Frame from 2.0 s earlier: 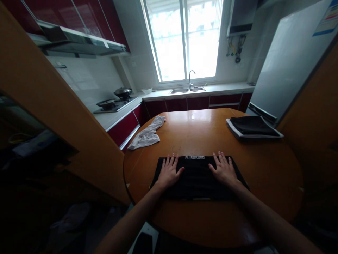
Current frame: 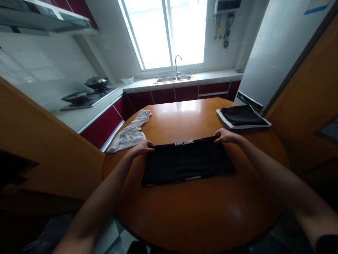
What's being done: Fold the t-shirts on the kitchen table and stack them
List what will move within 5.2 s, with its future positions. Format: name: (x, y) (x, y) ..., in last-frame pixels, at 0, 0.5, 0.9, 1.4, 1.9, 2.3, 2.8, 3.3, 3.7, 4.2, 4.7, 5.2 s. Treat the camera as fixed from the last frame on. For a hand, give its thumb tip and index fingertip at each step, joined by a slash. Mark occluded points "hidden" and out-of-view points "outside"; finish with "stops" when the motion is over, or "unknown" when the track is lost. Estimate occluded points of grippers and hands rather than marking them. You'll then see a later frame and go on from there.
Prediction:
black t-shirt with white and yellow print: (186, 160) (188, 161) (188, 161) (188, 161) (188, 161) (188, 161) (188, 161) (188, 161) (187, 161) (186, 159) (185, 145) (185, 137)
left hand: (157, 152)/(154, 151) (185, 154)/(182, 144) unknown
right hand: (214, 143)/(215, 140) (191, 151)/(189, 141) (190, 153)/(190, 143) (195, 150)/(197, 139) (191, 150)/(192, 141) (208, 141)/(213, 135) (198, 148)/(200, 139) (198, 149)/(201, 140) (210, 140)/(211, 135) (211, 142)/(212, 139) (212, 132)/(212, 129) (222, 137)/(219, 138)

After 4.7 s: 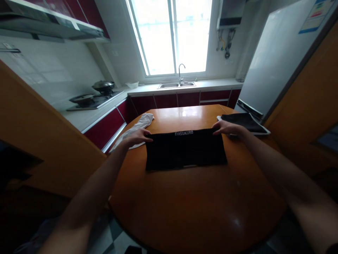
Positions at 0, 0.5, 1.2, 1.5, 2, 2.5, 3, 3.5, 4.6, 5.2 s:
black t-shirt with white and yellow print: (186, 149) (186, 141) (189, 159) stops
left hand: (154, 143)/(151, 141) (152, 150)/(154, 151) (173, 148)/(173, 141) (177, 150)/(176, 144) (153, 165)/(152, 167) (151, 166)/(151, 169) (155, 156)/(156, 157) (152, 157)/(152, 155) (156, 148)/(153, 149) (156, 146)/(154, 146)
right hand: (213, 137)/(212, 134) (222, 142)/(219, 143) (204, 149)/(202, 142) (199, 151)/(200, 143) (179, 149)/(177, 142) (162, 160)/(159, 151) unknown

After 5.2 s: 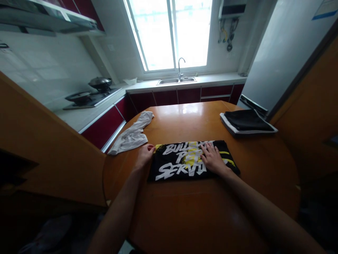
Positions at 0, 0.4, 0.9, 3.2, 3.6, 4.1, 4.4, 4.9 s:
black t-shirt with white and yellow print: (191, 160) (191, 160) (191, 160) (199, 160) (199, 161) (197, 159) (196, 159) (186, 164)
left hand: (157, 147)/(155, 147) (177, 155)/(172, 146) (195, 158)/(192, 147) (204, 163)/(202, 152) (200, 152)/(198, 143) (199, 162)/(198, 151) (202, 167)/(199, 155) (178, 136)/(184, 134)
right hand: (202, 154)/(202, 145) (209, 151)/(211, 143) (223, 149)/(225, 147) (220, 135)/(222, 131) (216, 133)/(216, 131) (213, 132)/(213, 129) (208, 132)/(208, 129) (182, 138)/(182, 135)

